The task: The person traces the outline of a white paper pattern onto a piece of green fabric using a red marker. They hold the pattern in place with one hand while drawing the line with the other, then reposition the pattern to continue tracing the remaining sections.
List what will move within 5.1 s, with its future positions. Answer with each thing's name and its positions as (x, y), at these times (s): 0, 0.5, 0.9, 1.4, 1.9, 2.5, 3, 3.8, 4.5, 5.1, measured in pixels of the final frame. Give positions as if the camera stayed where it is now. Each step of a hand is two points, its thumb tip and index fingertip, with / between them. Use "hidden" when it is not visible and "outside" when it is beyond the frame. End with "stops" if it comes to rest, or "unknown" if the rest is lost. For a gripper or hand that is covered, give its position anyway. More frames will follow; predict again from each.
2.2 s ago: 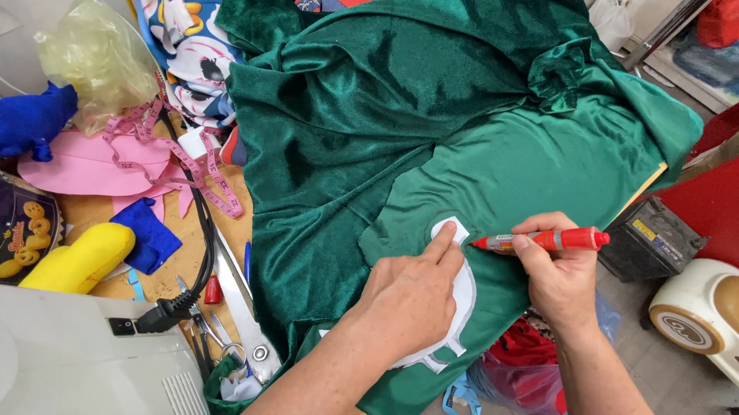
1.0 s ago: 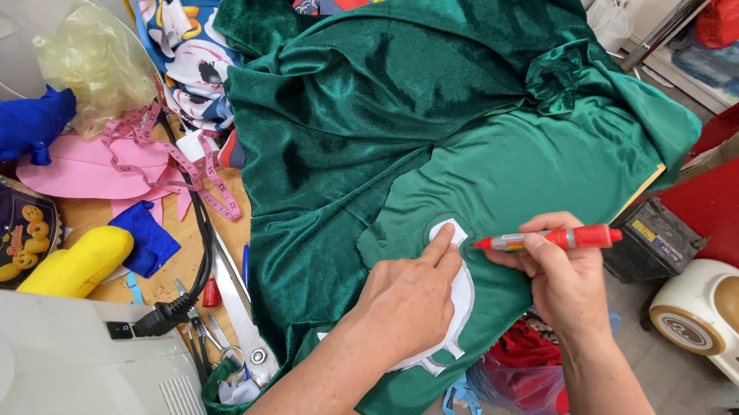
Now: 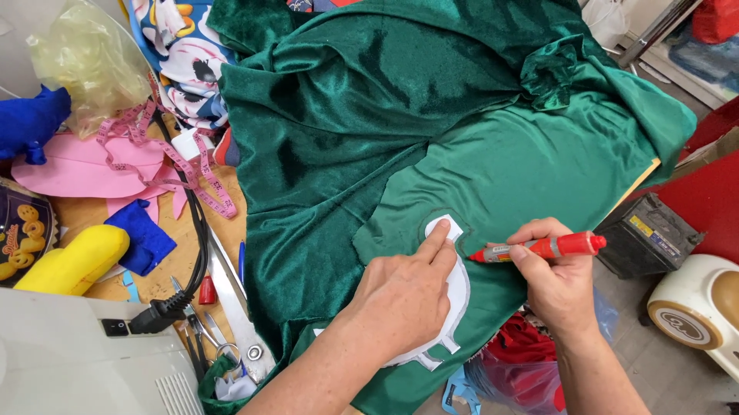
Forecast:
red marker: (537, 249) (533, 248) (538, 251) (545, 263) (543, 264) (545, 266) (543, 266) (552, 269) (549, 272) (549, 282)
left hand: (442, 288)/(447, 249) (443, 289)/(448, 248) (442, 289)/(447, 248) (441, 289)/(443, 260) (440, 286)/(443, 270) (449, 295)/(448, 263) stops
right hand: (517, 247)/(514, 244) (513, 246)/(511, 242) (515, 248)/(515, 246) (524, 258)/(522, 254) (523, 257)/(522, 254) (526, 260)/(523, 258) (524, 260)/(521, 257) (532, 267)/(532, 262) (527, 268)/(527, 266) (528, 277)/(527, 272)

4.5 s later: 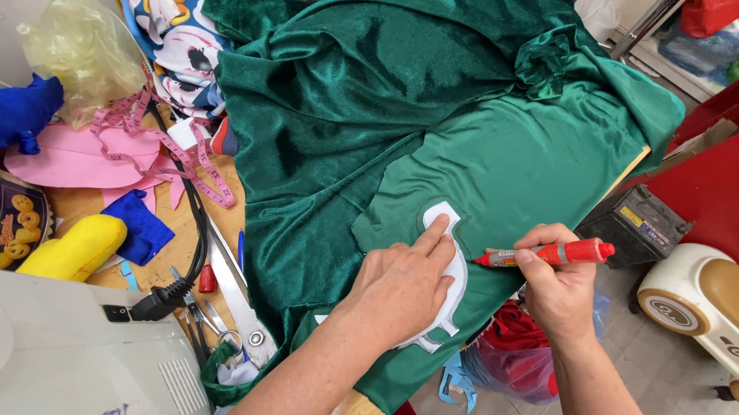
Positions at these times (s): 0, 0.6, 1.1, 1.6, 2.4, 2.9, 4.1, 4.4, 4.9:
red marker: (544, 255) (544, 265) (548, 273) (550, 283) (548, 295) (545, 306) (545, 325) (539, 328) (535, 328)
left hand: (449, 280)/(446, 244) (449, 282)/(447, 245) (451, 286)/(447, 243) (451, 286)/(445, 244) (451, 288)/(446, 246) (451, 290)/(445, 248) (451, 300)/(447, 243) stops
right hand: (523, 252)/(522, 250) (524, 261)/(522, 256) (527, 268)/(525, 265) (528, 277)/(527, 274) (524, 287)/(523, 286) (523, 297)/(521, 296) (522, 320)/(520, 316) (514, 318)/(512, 316) (511, 319)/(507, 316)

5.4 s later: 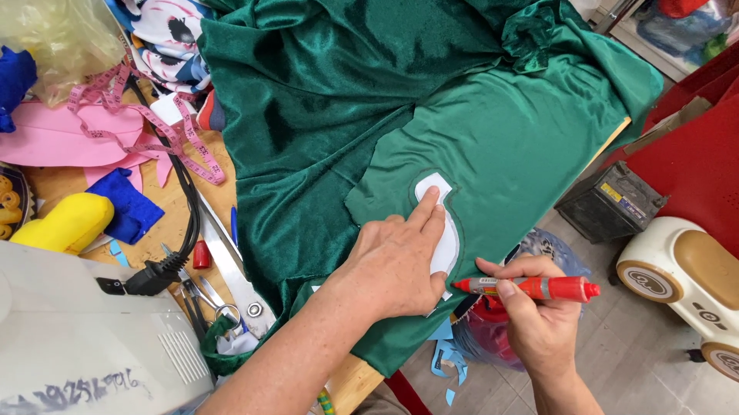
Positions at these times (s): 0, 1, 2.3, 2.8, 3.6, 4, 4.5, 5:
red marker: (527, 287) (534, 288) (442, 181) (434, 180) (433, 182) (434, 184) (466, 166) (544, 135)
white paper pattern: (445, 254) (444, 255) (433, 264) (424, 262) (394, 267) (411, 257) (402, 252) (408, 250)
left hand: (443, 277)/(440, 207) (443, 280)/(440, 208) (440, 283)/(423, 227) (435, 280)/(419, 221) (399, 366)/(391, 386) (408, 313)/(406, 284) (425, 363)/(433, 302) (427, 377)/(444, 308)
right hand: (502, 282)/(498, 279) (510, 285)/(507, 284) (426, 208)/(424, 187) (421, 213)/(416, 187) (420, 212)/(417, 196) (419, 212)/(415, 194) (438, 195)/(444, 168) (514, 160)/(529, 132)

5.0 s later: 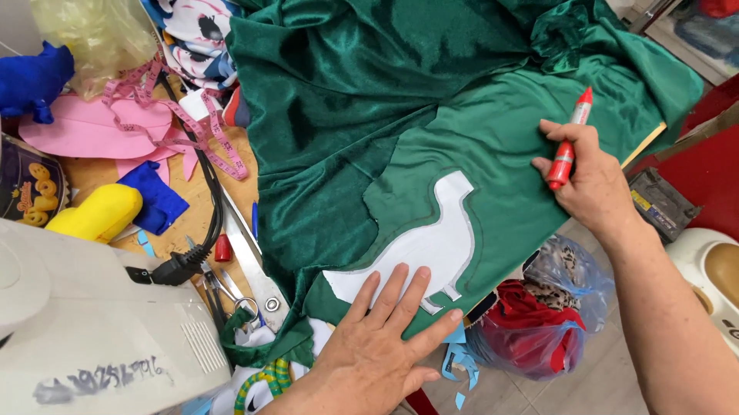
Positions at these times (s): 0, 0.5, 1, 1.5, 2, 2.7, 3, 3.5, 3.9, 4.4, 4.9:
red marker: (570, 138) (574, 151) (504, 209) (493, 213) stops
white paper pattern: (424, 251) (422, 252) (421, 253) (422, 253) (414, 265) (407, 265) (409, 264) stops
green velvet fabric: (447, 114) (447, 116) (444, 115) (444, 115) (444, 115) (444, 115) (435, 119) stops
left hand: (438, 380)/(459, 313) (438, 381)/(461, 316) (438, 381)/(457, 312) (436, 383)/(453, 308) (345, 328)/(352, 278) (312, 314)/(326, 283) (319, 310)/(328, 290) (337, 313)/(346, 292) (335, 311)/(339, 292) (350, 316)/(352, 303) (370, 325)/(367, 305)
right hand: (537, 164)/(555, 135) (533, 184)/(559, 150) (478, 230)/(482, 216) (461, 246)/(474, 221) (460, 249)/(470, 221) (462, 252)/(476, 222) (462, 251)/(475, 221) (462, 254)/(478, 224) (463, 256)/(479, 223) (461, 252)/(477, 224) (461, 250)/(477, 221)

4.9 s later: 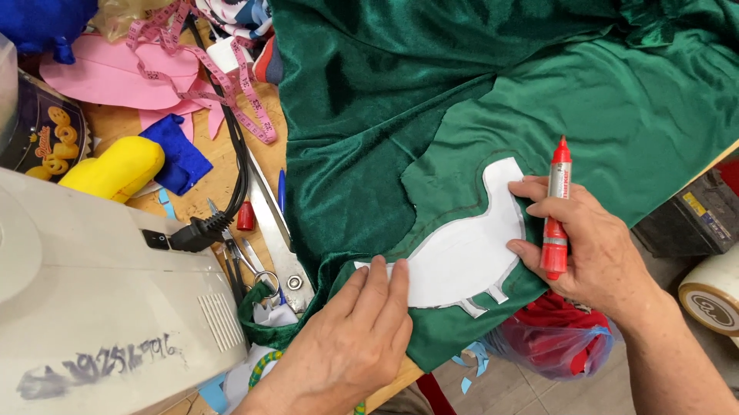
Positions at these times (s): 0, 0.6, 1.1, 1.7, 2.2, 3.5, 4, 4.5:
red marker: (558, 207) (558, 209) (559, 209) (556, 209) (550, 209) (535, 207) (558, 204) (633, 219)
white paper pattern: (457, 258) (457, 261) (458, 260) (458, 259) (455, 259) (447, 260) (475, 231) (483, 239)
left hand: (402, 322)/(399, 297) (394, 316)/(397, 297) (403, 323)/(399, 306) (412, 334)/(407, 305) (420, 322)/(431, 292) (398, 318)/(396, 286) (482, 329)/(483, 291) (477, 358)/(521, 318)
right hand: (511, 248)/(536, 218) (512, 249)/(533, 217) (507, 269)/(533, 217) (505, 277)/(527, 218) (499, 266)/(517, 218) (491, 262)/(508, 215) (506, 254)/(531, 208) (559, 264)/(612, 215)

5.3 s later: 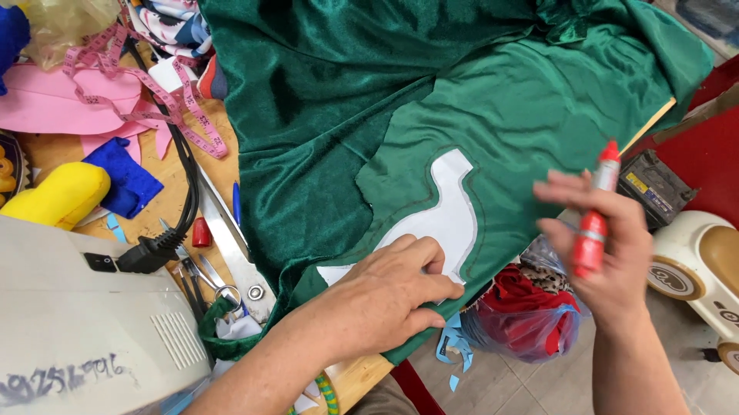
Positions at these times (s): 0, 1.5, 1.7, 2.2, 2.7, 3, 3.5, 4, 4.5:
red marker: (597, 209) (563, 265) (555, 268) (558, 267) (570, 265) (576, 264) (575, 285) (592, 287) (562, 298)
left hand: (442, 327)/(455, 299) (447, 333)/(472, 305) (446, 333)/(472, 305) (446, 333)/(471, 305) (441, 336)/(467, 313) (436, 338)/(457, 320) (401, 290)/(437, 287) (419, 291)/(436, 270) (423, 295)/(436, 268)
right hand: (541, 227)/(570, 201) (529, 266)/(527, 263) (523, 266)/(522, 262) (524, 266)/(522, 260) (538, 268)/(538, 269) (546, 259)/(547, 258) (546, 273)/(555, 268) (565, 276)/(580, 271) (520, 289)/(546, 284)

